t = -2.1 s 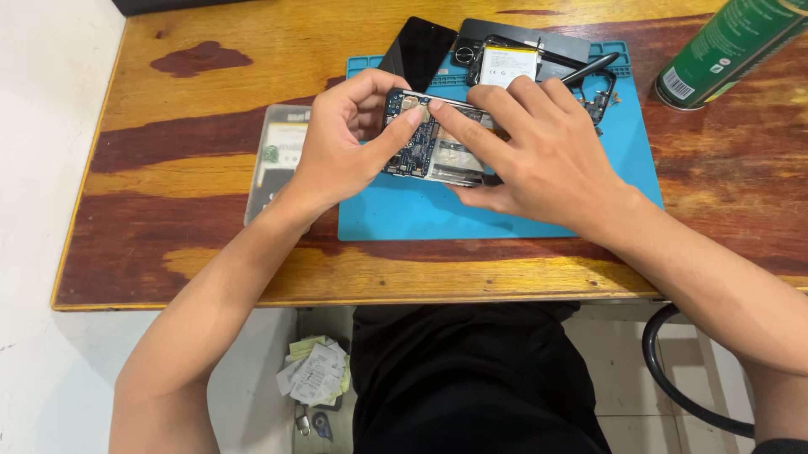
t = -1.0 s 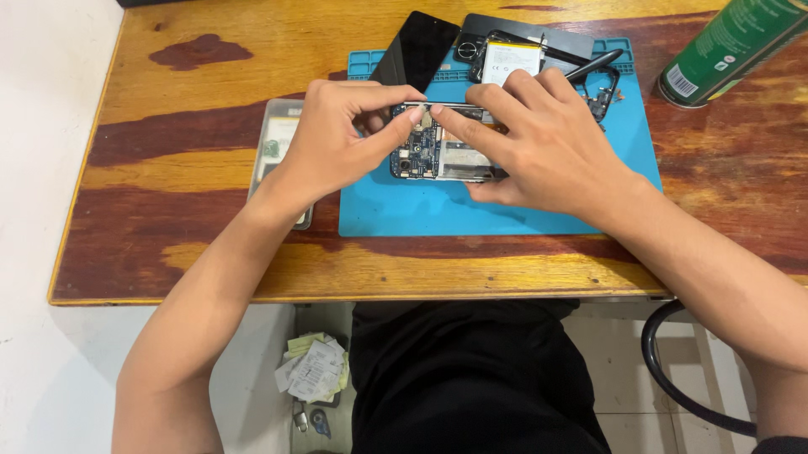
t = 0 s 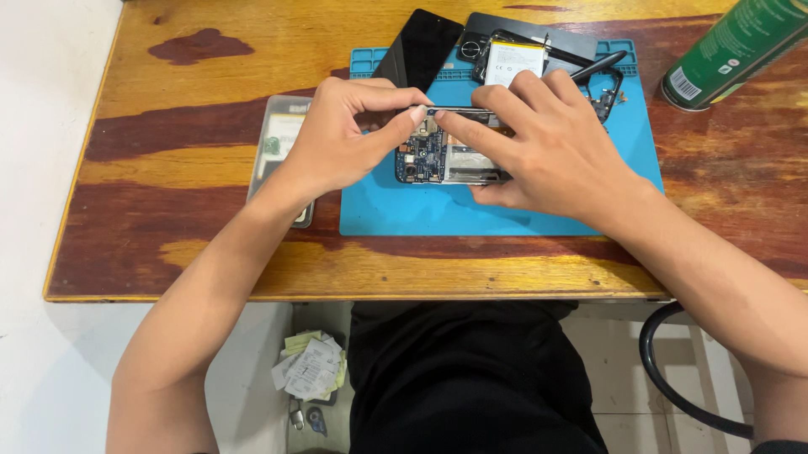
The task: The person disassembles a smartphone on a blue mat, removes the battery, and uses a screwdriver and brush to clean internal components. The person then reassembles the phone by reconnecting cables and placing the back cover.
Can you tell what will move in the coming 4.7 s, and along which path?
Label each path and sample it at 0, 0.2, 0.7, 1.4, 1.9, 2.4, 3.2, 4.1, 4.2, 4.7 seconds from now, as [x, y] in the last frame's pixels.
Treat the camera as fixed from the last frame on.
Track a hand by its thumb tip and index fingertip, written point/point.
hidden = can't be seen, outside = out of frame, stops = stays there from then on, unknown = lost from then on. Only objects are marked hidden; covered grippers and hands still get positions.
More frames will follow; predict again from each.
opened smartphone chassis with exposed circuit board: [468, 146] [468, 146] [467, 150] [470, 143] [472, 134] [470, 132] [469, 134] [476, 130] stops
left hand: [417, 115]/[430, 107] [420, 114]/[431, 106] [424, 114]/[431, 108] [421, 105]/[433, 95] [422, 106]/[430, 101] [423, 106]/[431, 98] [423, 99]/[434, 85] [412, 96]/[423, 92] [413, 97]/[423, 93] [413, 100]/[426, 98]
right hand: [483, 187]/[443, 121] [483, 188]/[446, 119] [481, 199]/[444, 120] [479, 184]/[443, 115] [479, 166]/[441, 112] [482, 168]/[440, 112] [480, 174]/[436, 113] [478, 169]/[446, 98] [482, 171]/[444, 101] [480, 178]/[464, 76]

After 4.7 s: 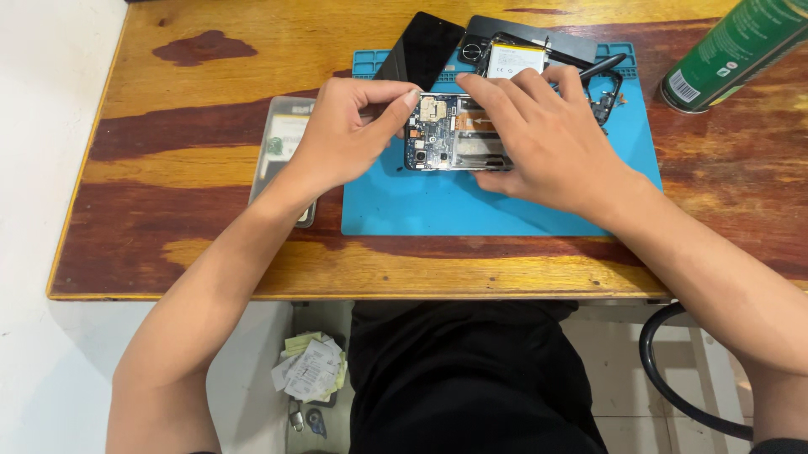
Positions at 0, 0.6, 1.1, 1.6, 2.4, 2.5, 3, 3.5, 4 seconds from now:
opened smartphone chassis with exposed circuit board: [476, 132] [463, 180] [464, 183] [481, 184] [479, 197] stops
white phone battery with yellow edges: [516, 71] [516, 71] [516, 71] [517, 80] [522, 74] [524, 67] [569, 45] [501, 121] [493, 146]
left hand: [413, 99]/[426, 97] [414, 126]/[409, 96] [420, 147]/[415, 114] [426, 237]/[441, 181] [436, 257]/[445, 192] [437, 253]/[442, 190] [437, 234]/[437, 190] [433, 228]/[436, 184] [453, 226]/[443, 187]
right hand: [479, 176]/[463, 76] [479, 228]/[444, 151] [461, 227]/[444, 176] [536, 65]/[545, 47] [528, 73]/[530, 57] [535, 61]/[535, 56] outside/[566, 23] [497, 174]/[506, 93] [484, 189]/[483, 111]

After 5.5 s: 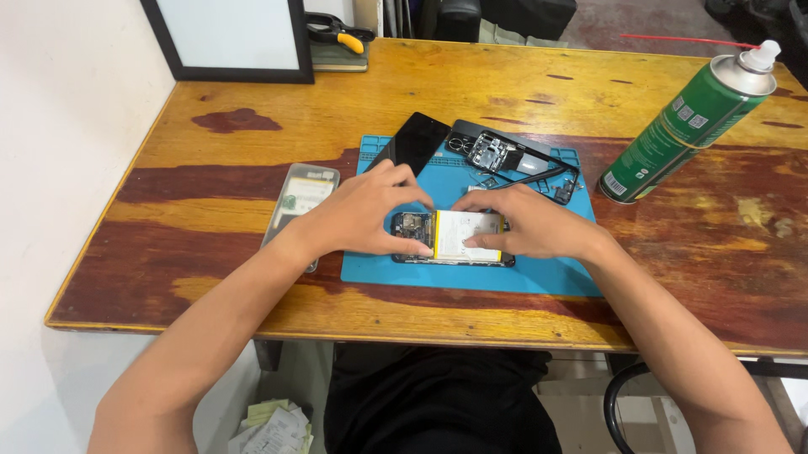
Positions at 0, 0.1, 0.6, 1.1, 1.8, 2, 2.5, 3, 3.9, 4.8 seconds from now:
white phone battery with yellow edges: [467, 236] [468, 236] [465, 239] [466, 239] [463, 242] [463, 242] [462, 243] [451, 244] [465, 239] [465, 239]
left hand: [423, 259]/[423, 212] [425, 261]/[429, 216] [422, 268]/[435, 201] [421, 265]/[427, 221] [421, 270]/[409, 230] [421, 268]/[402, 232] [420, 267]/[401, 231] [419, 266]/[399, 231] [436, 285]/[449, 217] [437, 271]/[441, 231]
right hand: [472, 246]/[453, 215] [473, 248]/[454, 214] [472, 263]/[448, 219] [460, 253]/[438, 215] [440, 248]/[429, 226] [442, 243]/[430, 229] [447, 240]/[428, 227] [448, 248]/[430, 226] [506, 178]/[507, 174] [507, 240]/[497, 234]

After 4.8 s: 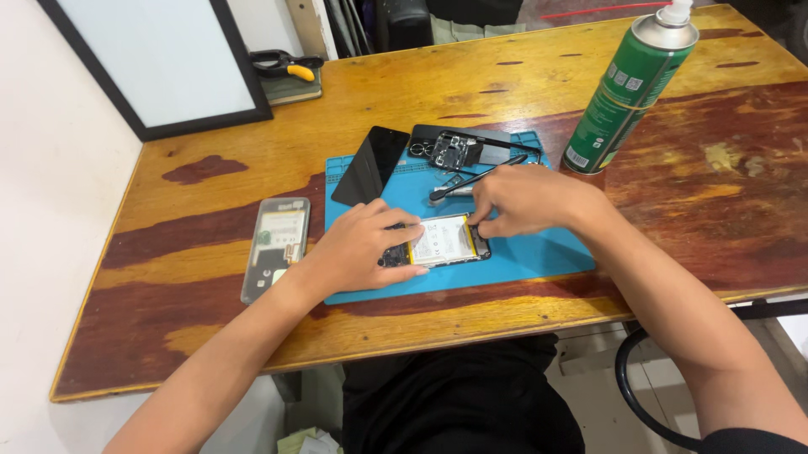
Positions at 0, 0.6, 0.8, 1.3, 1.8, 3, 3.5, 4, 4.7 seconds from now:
left hand: [421, 275]/[418, 236] [418, 277]/[418, 239] [408, 278]/[407, 242] [436, 290]/[456, 221] [450, 284]/[461, 224] [449, 266]/[460, 225] stops
right hand: [485, 232]/[477, 227] [486, 229]/[468, 221] [494, 260]/[475, 210] [492, 266]/[478, 215] [489, 268]/[480, 218] [483, 263]/[475, 214] [490, 253]/[472, 206] [489, 253]/[474, 206] [483, 256]/[472, 202]

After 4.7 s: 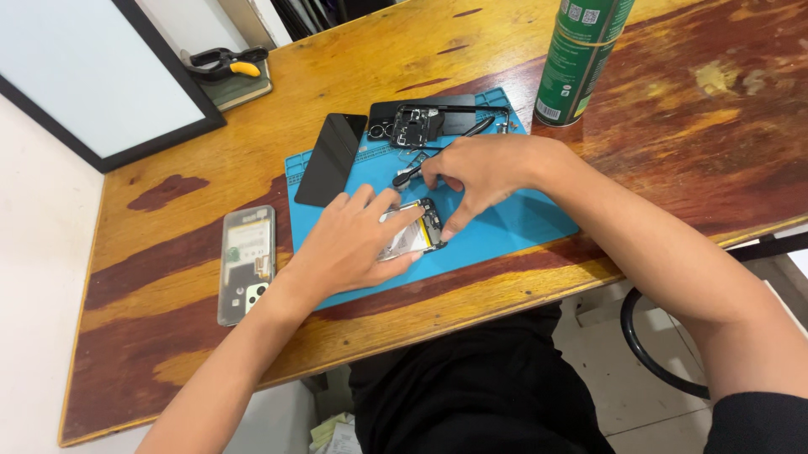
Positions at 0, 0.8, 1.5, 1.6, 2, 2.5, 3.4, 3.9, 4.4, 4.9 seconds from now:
opened smartphone chassis with exposed circuit board: [389, 237] [386, 238] [389, 237] [390, 237] [384, 239] [387, 235] [357, 218] [364, 215] stops
left hand: [415, 258]/[420, 212] [413, 263]/[413, 214] [415, 258]/[416, 213] [416, 257]/[416, 212] [414, 259]/[411, 208] [415, 257]/[403, 186] [349, 192]/[349, 181] [360, 191]/[360, 181] [357, 185]/[358, 168] [392, 240]/[353, 166]
right hand: [452, 244]/[437, 184] [451, 244]/[438, 184] [447, 245]/[435, 183] [446, 246]/[432, 184] [448, 245]/[435, 184] [455, 249]/[434, 190] [368, 197]/[363, 181] [377, 191]/[374, 184] [376, 183]/[370, 178] [383, 166]/[399, 179]

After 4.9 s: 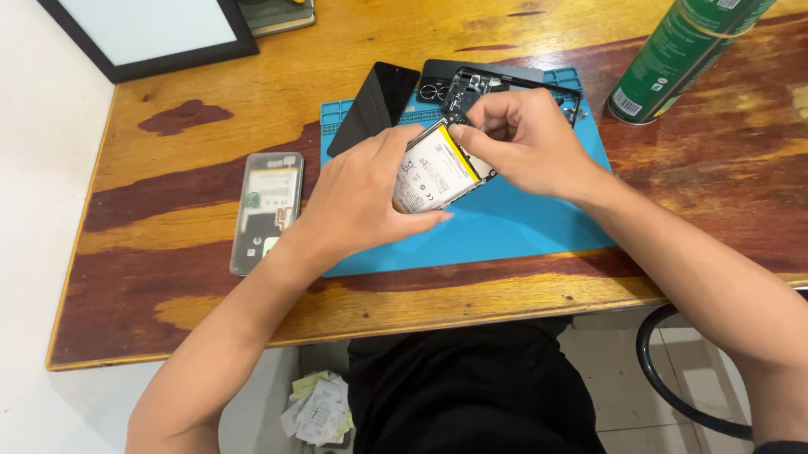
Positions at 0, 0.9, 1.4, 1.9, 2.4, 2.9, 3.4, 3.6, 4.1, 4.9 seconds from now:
opened smartphone chassis with exposed circuit board: [419, 178] [429, 225] [424, 223] [424, 223] [424, 223] [426, 220] [426, 221] [429, 221] [427, 221] [431, 230]
small black cleaning brush: [515, 127] [491, 139] [495, 136] [442, 204] [435, 203] [450, 211] [450, 222] [464, 228] [438, 234] [529, 163]
left hand: [451, 217]/[424, 125] [437, 232]/[428, 160] [379, 161]/[374, 143] [376, 176]/[369, 168] [385, 181]/[349, 196] [387, 206]/[355, 197] [387, 206]/[357, 197] [388, 207]/[358, 197] [387, 207]/[360, 196] [425, 263]/[432, 188]
right hand: [454, 130]/[467, 149] [511, 156]/[525, 144] [508, 144]/[495, 123] [463, 207]/[458, 197] [447, 206]/[439, 196] [470, 216]/[475, 213] [470, 224]/[468, 218] [484, 229]/[475, 222] [454, 241]/[452, 228] [536, 162]/[572, 158]

